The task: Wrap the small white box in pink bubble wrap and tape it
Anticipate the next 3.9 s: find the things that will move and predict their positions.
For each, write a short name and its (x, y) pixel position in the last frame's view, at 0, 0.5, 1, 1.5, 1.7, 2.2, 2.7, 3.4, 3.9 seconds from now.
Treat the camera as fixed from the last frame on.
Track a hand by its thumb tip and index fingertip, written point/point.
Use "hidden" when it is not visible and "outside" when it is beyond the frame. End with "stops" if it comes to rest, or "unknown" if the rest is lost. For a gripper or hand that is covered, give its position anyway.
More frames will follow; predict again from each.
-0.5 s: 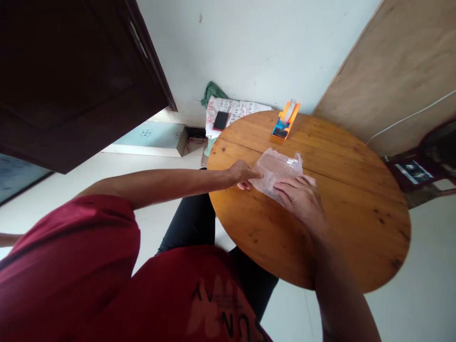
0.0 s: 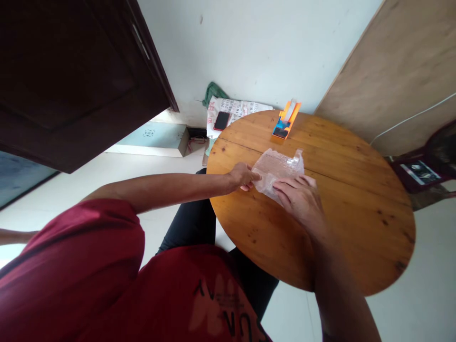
pink bubble wrap: (279, 172) (284, 171) (285, 172) (288, 171) (286, 172) (288, 171) (289, 171) (292, 177) (291, 179)
left hand: (261, 178)/(257, 176) (268, 178)/(265, 179) (275, 181)/(274, 182) (276, 183)/(276, 187) (276, 184)/(277, 190) (277, 189)/(278, 194) (275, 194)/(281, 194) (271, 194)/(279, 194) (271, 193)/(278, 195)
right hand: (276, 189)/(272, 188) (278, 189)/(270, 189) (278, 191)/(271, 192) (276, 191)/(276, 194) (276, 191)/(280, 196) (276, 192)/(280, 194) (281, 193)/(285, 195) (297, 181)/(289, 180) (294, 176)/(289, 169)

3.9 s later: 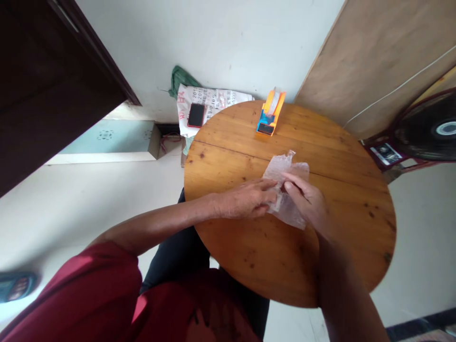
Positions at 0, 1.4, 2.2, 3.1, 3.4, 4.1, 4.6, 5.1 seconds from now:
pink bubble wrap: (285, 187) (287, 192) (283, 188) (278, 184) (279, 180) stops
left hand: (264, 206)/(272, 207) (266, 205)/(269, 208) (268, 206)/(271, 208) (267, 205)/(274, 192) (282, 195)/(276, 189) (274, 191)/(281, 189) (272, 193)/(278, 191) (275, 197)/(286, 197)
right hand: (288, 183)/(280, 174) (291, 207)/(291, 212) (285, 195)/(286, 200) (275, 203)/(271, 197) (274, 201)/(276, 198) (273, 207)/(269, 199) (304, 158)/(302, 160) (289, 152)/(286, 154)

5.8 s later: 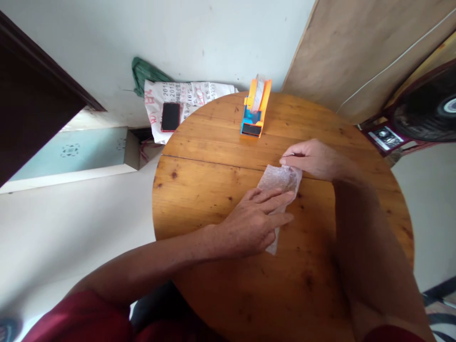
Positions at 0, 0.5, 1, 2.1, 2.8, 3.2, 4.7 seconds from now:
pink bubble wrap: (279, 192) (276, 195) (274, 196) (275, 194) (274, 193) (272, 194) (268, 216)
left hand: (270, 226)/(291, 219) (267, 220)/(276, 202) (269, 218)/(273, 203) (275, 219)/(266, 220) (274, 222)/(265, 223) (269, 218)/(269, 221) (264, 210)/(255, 209)
right hand: (280, 161)/(284, 168) (278, 160)/(288, 167) (281, 158)/(283, 168) (276, 177)/(278, 170) (269, 184)/(276, 178) (269, 185)/(275, 178) (270, 225)/(268, 219)

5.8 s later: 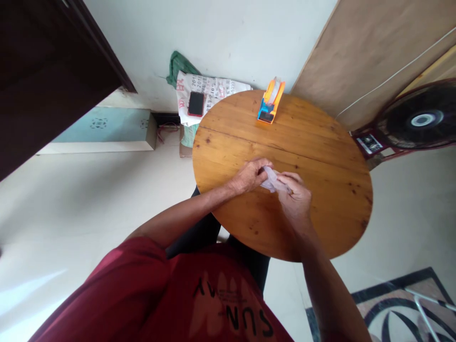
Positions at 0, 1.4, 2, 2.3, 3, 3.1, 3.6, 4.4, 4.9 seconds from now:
pink bubble wrap: (273, 181) (273, 175) (273, 168) (273, 167) (270, 168) (270, 169) (269, 168) (271, 168) (274, 173)
left hand: (266, 174)/(272, 172) (270, 182)/(271, 175) (282, 159)/(280, 162) (277, 160)/(276, 159) (276, 158)/(277, 158) (276, 159)/(277, 160) (275, 157)/(275, 157) (276, 158)/(276, 159) (284, 175)/(285, 168)
right hand: (278, 185)/(271, 179) (273, 190)/(285, 163) (274, 176)/(282, 153) (274, 173)/(288, 154) (268, 177)/(272, 165) (267, 177)/(271, 167) (268, 174)/(270, 166) (270, 172)/(277, 162) (274, 176)/(276, 167)

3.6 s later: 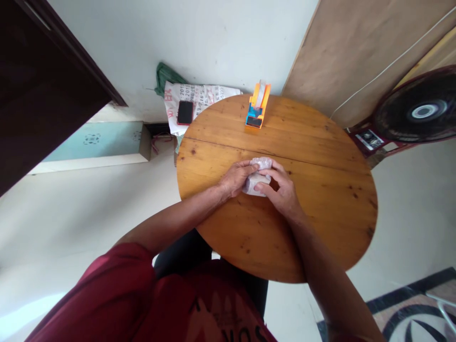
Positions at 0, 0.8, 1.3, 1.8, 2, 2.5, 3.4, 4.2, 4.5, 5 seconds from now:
pink bubble wrap: (258, 178) (260, 177) (263, 183) (261, 185) stops
left hand: (263, 166)/(264, 165) (264, 166)/(265, 167) (272, 186)/(275, 177) (267, 181)/(267, 169) stops
right hand: (257, 185)/(258, 175) (258, 183)/(266, 170) (263, 187)/(266, 175) (268, 182)/(266, 182) (269, 182)/(265, 181) (270, 181)/(265, 182) (274, 173)/(270, 175) (269, 183)/(264, 185) (269, 189)/(260, 186) (261, 201)/(268, 167)

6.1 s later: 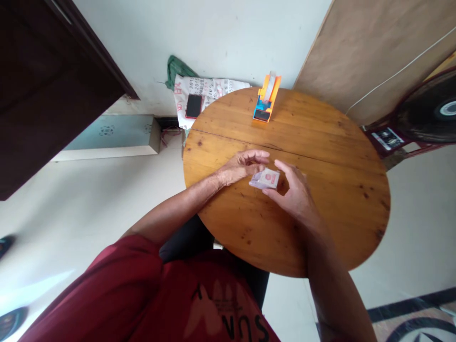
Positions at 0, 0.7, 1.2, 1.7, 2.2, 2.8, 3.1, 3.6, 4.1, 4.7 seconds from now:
right hand: (264, 188)/(273, 160) (262, 186)/(269, 162) (262, 185)/(270, 160) (269, 177)/(270, 167) (270, 174)/(265, 177) (268, 177)/(265, 176) (268, 176)/(265, 177) (291, 181)/(285, 178) (276, 184)/(268, 177) (277, 186)/(281, 162)

